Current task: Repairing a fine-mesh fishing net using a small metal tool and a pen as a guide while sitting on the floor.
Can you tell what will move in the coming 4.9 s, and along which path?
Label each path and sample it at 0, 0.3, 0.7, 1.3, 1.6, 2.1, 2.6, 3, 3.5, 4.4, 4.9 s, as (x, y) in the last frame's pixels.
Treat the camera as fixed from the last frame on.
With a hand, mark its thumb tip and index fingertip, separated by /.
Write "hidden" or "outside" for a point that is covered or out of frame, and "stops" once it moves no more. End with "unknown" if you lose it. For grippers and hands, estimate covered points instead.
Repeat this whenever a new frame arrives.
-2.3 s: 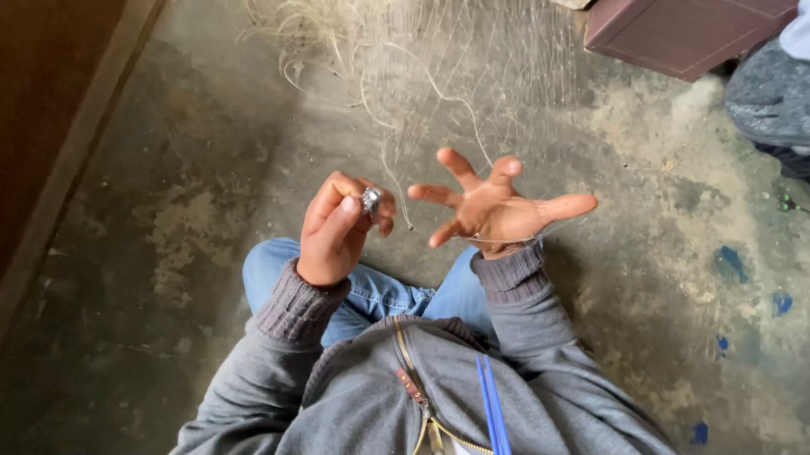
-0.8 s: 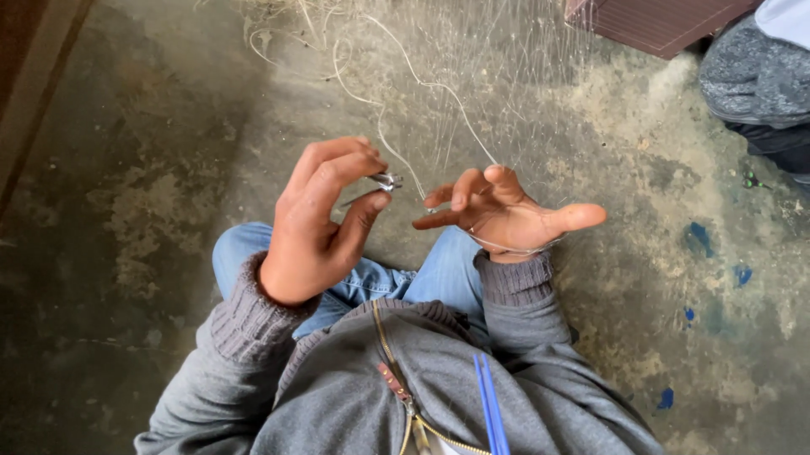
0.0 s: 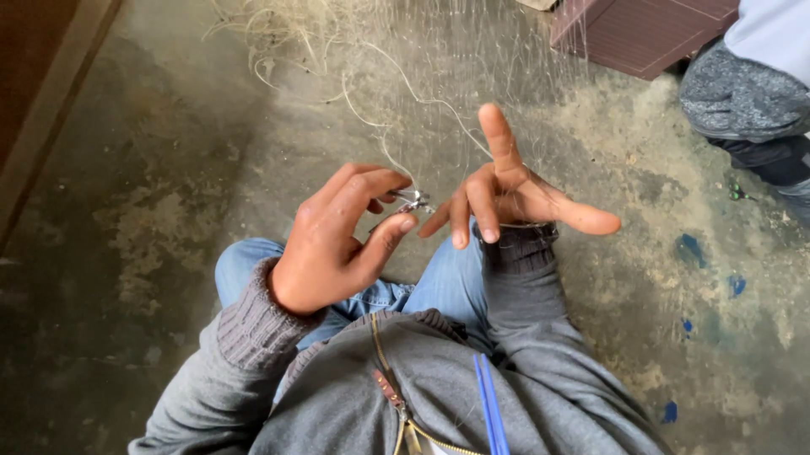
metal nail clipper: (410, 200) (403, 200) (410, 201) (400, 133) (375, 130) (366, 146) (363, 156) (382, 167) (390, 171) stops
fine-mesh fishing net with white cord: (481, 88) (476, 87) (484, 83) (476, 78) (483, 63) (482, 46) (477, 64) (470, 88) (470, 96) stops
left hand: (408, 218)/(404, 185) (404, 215)/(400, 184) (411, 218)/(407, 189) (397, 150)/(420, 148) (368, 145)/(391, 140) (361, 161)/(376, 161) (364, 173)/(372, 152) (395, 171)/(375, 149) (402, 177)/(380, 158) (405, 181)/(381, 164) (405, 180)/(383, 165)
right hand: (616, 227)/(489, 114) (615, 222)/(484, 112) (621, 213)/(477, 123) (615, 213)/(490, 193) (643, 196)/(542, 170) (636, 186)/(558, 183) (620, 226)/(509, 214) (597, 256)/(482, 218) (576, 267)/(463, 221) (572, 269)/(458, 223) (569, 270)/(455, 225)

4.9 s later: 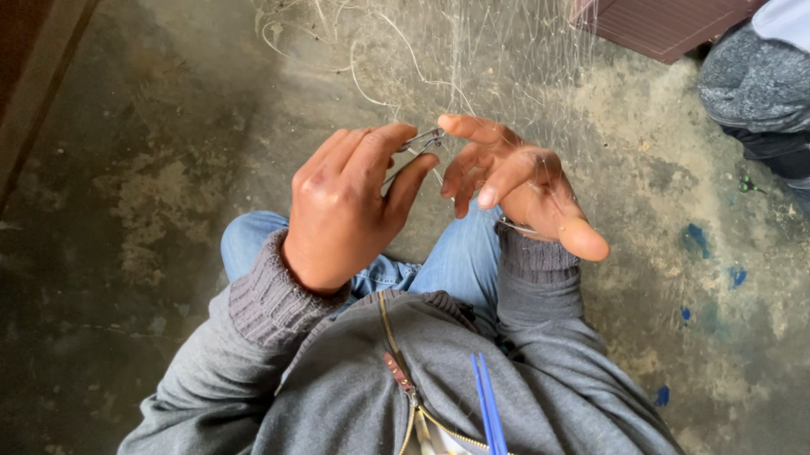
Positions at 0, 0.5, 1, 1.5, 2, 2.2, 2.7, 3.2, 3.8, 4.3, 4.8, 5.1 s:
metal nail clipper: (418, 145) (416, 145) (395, 208) (399, 349) (362, 350) (360, 341) (340, 376) (365, 401) (374, 364) (367, 355) (364, 271) (398, 208)
fine-mesh fishing net with white cord: (506, 70) (503, 72) (508, 64) (525, 83) (527, 80) (527, 77) (518, 79) (526, 81) (516, 88) (511, 93) (499, 100) (497, 98)
left hand: (431, 154)/(410, 136) (426, 153)/(409, 139) (395, 221)/(396, 205) (393, 358)/(408, 349) (351, 353)/(367, 347) (356, 349)/(372, 333) (316, 390)/(342, 371) (355, 410)/(381, 393) (390, 388)/(386, 361) (372, 376)/(394, 351) (382, 296)/(358, 236) (414, 232)/(384, 189)
right hand: (601, 254)/(482, 203) (597, 254)/(480, 200) (628, 210)/(550, 156) (628, 193)/(565, 155) (613, 184)/(581, 154) (619, 184)/(582, 151) (627, 206)/(523, 186) (624, 207)/(525, 189) (617, 215)/(504, 200) (608, 221)/(495, 205) (577, 250)/(474, 211) (568, 258)/(467, 214)

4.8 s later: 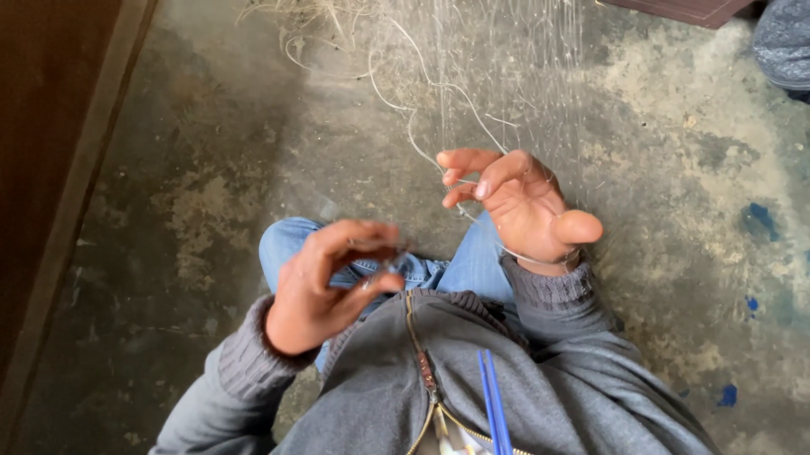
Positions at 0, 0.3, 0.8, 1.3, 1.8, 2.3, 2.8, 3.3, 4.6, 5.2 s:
metal nail clipper: (380, 263) (406, 199) (412, 194) (416, 201) (412, 199) (417, 203) (413, 207) (367, 158) (422, 134) (418, 182)
fine-mesh fishing net with white cord: (500, 82) (496, 80) (490, 83) (492, 85) (488, 87) (488, 88) (489, 84) (514, 73) (501, 56) (517, 52)
left hand: (399, 287)/(372, 229) (426, 222)/(390, 181) (430, 214)/(394, 176) (431, 220)/(404, 187) (428, 216)/(400, 185) (431, 219)/(417, 201) (426, 226)/(410, 214) (383, 196)/(321, 137) (408, 130)/(428, 86) (477, 142)/(509, 125)
right hand: (592, 229)/(485, 197) (581, 238)/(477, 200) (573, 237)/(472, 204) (573, 239)/(473, 205) (568, 240)/(471, 209) (569, 242)/(470, 210) (579, 231)/(473, 199) (645, 195)/(514, 183) (631, 225)/(538, 233) (638, 247)/(512, 243)

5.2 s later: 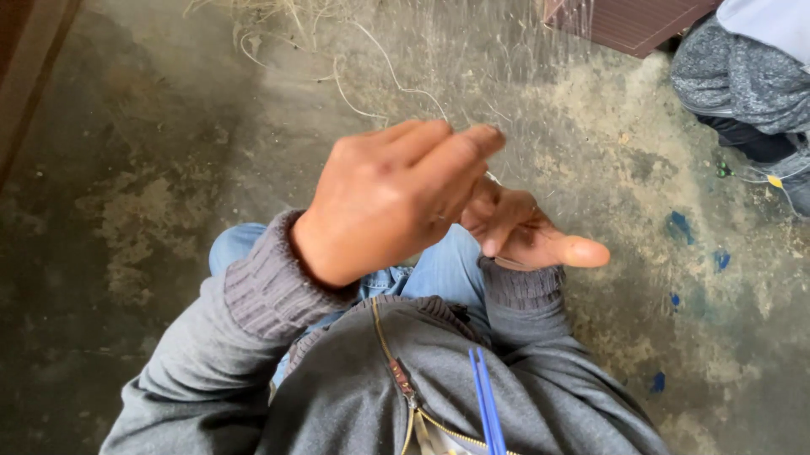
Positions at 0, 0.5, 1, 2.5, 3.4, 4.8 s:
metal nail clipper: (404, 192) (401, 232) (421, 233) (438, 218) (440, 216) (377, 231)
fine-mesh fishing net with white cord: (494, 70) (492, 76) (489, 75) (487, 88) stops
left hand: (459, 154)/(492, 139) (474, 188)/(462, 175) (447, 170)/(470, 176) (434, 250)/(408, 227) (448, 243)/(412, 228) (378, 260)/(329, 234)
right hand: (600, 255)/(489, 252) (587, 254)/(497, 231) (577, 263)/(516, 246) (589, 275)/(515, 260) (593, 270)/(518, 258) (608, 236)/(533, 232)

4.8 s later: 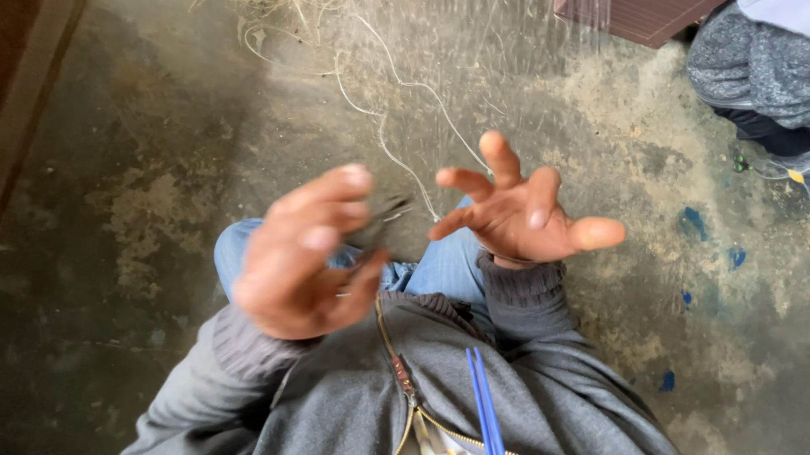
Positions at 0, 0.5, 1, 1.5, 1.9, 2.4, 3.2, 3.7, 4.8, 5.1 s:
metal nail clipper: (377, 227) (338, 280) (295, 337) (295, 337) (295, 337) (295, 337) (295, 337) (295, 337) hidden hidden
blue plastic netting needle: (485, 403) (485, 403) (485, 403) (407, 209) (347, 113) (344, 128) (345, 131) hidden (411, 158) (415, 155)
fine-mesh fishing net with white cord: (487, 76) (495, 68) (485, 63) (449, 53) (464, 55) (438, 63) (453, 73) (463, 73) (437, 79) (435, 82)
left hand: (378, 258)/(325, 232) (306, 342)/(299, 307) (330, 289)/(325, 267) (388, 217)/(412, 194) (339, 113)/(367, 126) (339, 135)/(363, 141) (343, 142)/(358, 150) unknown
right hand: (618, 233)/(539, 230) (615, 195)/(540, 142) (602, 183)/(526, 176) (581, 172)/(517, 191) (563, 148)/(516, 165) (516, 169)/(477, 153) (563, 153)/(411, 151) (517, 156)/(427, 150) (435, 189)/(419, 162) (452, 192)/(403, 148)

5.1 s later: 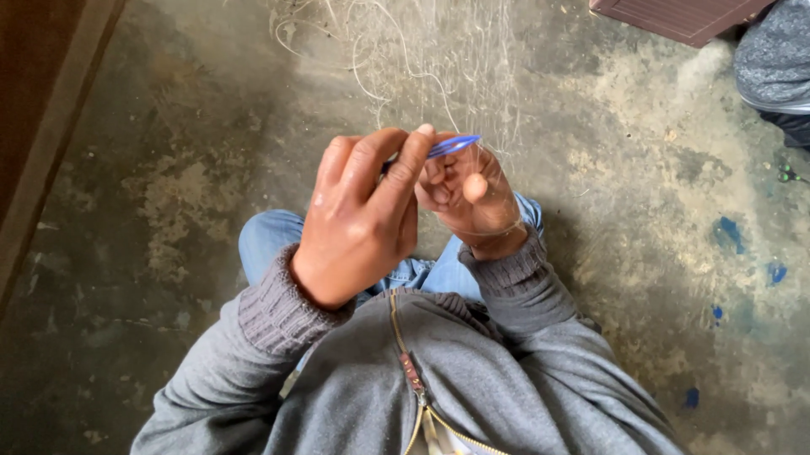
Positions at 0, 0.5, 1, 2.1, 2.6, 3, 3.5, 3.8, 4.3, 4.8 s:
blue plastic netting needle: (438, 150) (447, 163) (426, 159) (499, 203) (557, 227) (553, 237) (603, 274) (619, 302) (483, 173) (375, 169)
fine-mesh fishing net with white cord: (462, 76) (463, 77) (470, 81) (496, 87) (492, 90) (494, 84) (494, 102) (490, 93) (493, 79) (488, 93)
left hand: (401, 171)/(425, 132) (413, 180)/(427, 139) (399, 192)/(410, 124) (497, 202)/(504, 158) (515, 185)/(523, 184) (521, 207)/(516, 204) (551, 252)/(586, 205) (572, 277)/(593, 234) (470, 214)/(516, 218) (401, 194)/(417, 210)
right hand: (474, 188)/(427, 143) (445, 184)/(435, 146) (472, 181)/(458, 143) (545, 212)/(456, 184) (508, 196)/(438, 173) (491, 206)/(450, 194) (474, 209)/(446, 198) (444, 173)/(418, 156) (440, 160)/(434, 151) (432, 176)/(430, 164)

